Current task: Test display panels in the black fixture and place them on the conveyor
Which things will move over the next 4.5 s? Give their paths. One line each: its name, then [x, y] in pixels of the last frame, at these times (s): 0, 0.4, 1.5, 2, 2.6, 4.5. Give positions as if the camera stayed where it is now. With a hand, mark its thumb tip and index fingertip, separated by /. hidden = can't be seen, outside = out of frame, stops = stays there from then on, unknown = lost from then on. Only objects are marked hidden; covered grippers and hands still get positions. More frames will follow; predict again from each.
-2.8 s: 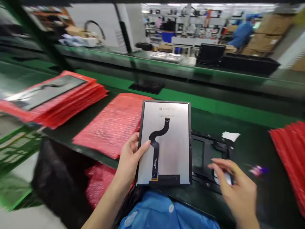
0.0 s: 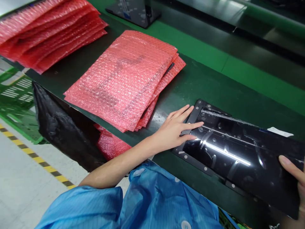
black display panel with silver back: [248, 158] [231, 150] [224, 141] [245, 152] [245, 148] [237, 33]
left hand: [195, 139]/[203, 125] [194, 132]/[200, 125] [246, 134]/[245, 120] [260, 132]/[271, 115] [243, 90]/[217, 93] [219, 75]/[216, 79]

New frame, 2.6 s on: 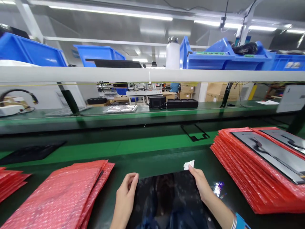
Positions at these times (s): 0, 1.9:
black display panel with silver back: [168, 204] [141, 138]
left hand: [140, 174]/[140, 177] [125, 176]/[135, 170]
right hand: [187, 167]/[186, 177] [152, 136]/[154, 136]

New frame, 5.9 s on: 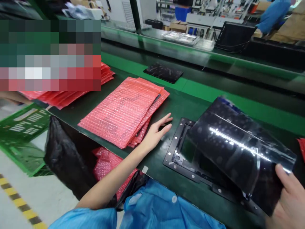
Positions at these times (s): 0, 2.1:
left hand: [173, 125]/[173, 112] [182, 150]/[187, 138]

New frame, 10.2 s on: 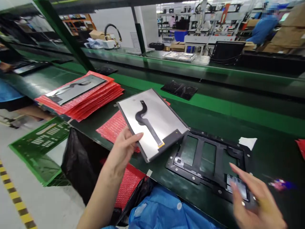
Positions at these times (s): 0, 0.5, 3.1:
black display panel with silver back: [152, 124] [265, 142] [211, 157]
left hand: [145, 134]/[141, 126] [187, 132]/[189, 123] [195, 157]/[196, 147]

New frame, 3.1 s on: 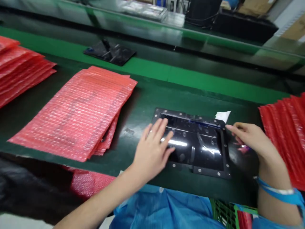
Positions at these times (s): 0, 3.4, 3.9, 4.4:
black display panel with silver back: [191, 141] [182, 109] [183, 111] [168, 66]
left hand: [174, 147]/[175, 135] [170, 123]/[177, 121] [166, 121]/[174, 118] [132, 102]/[157, 102]

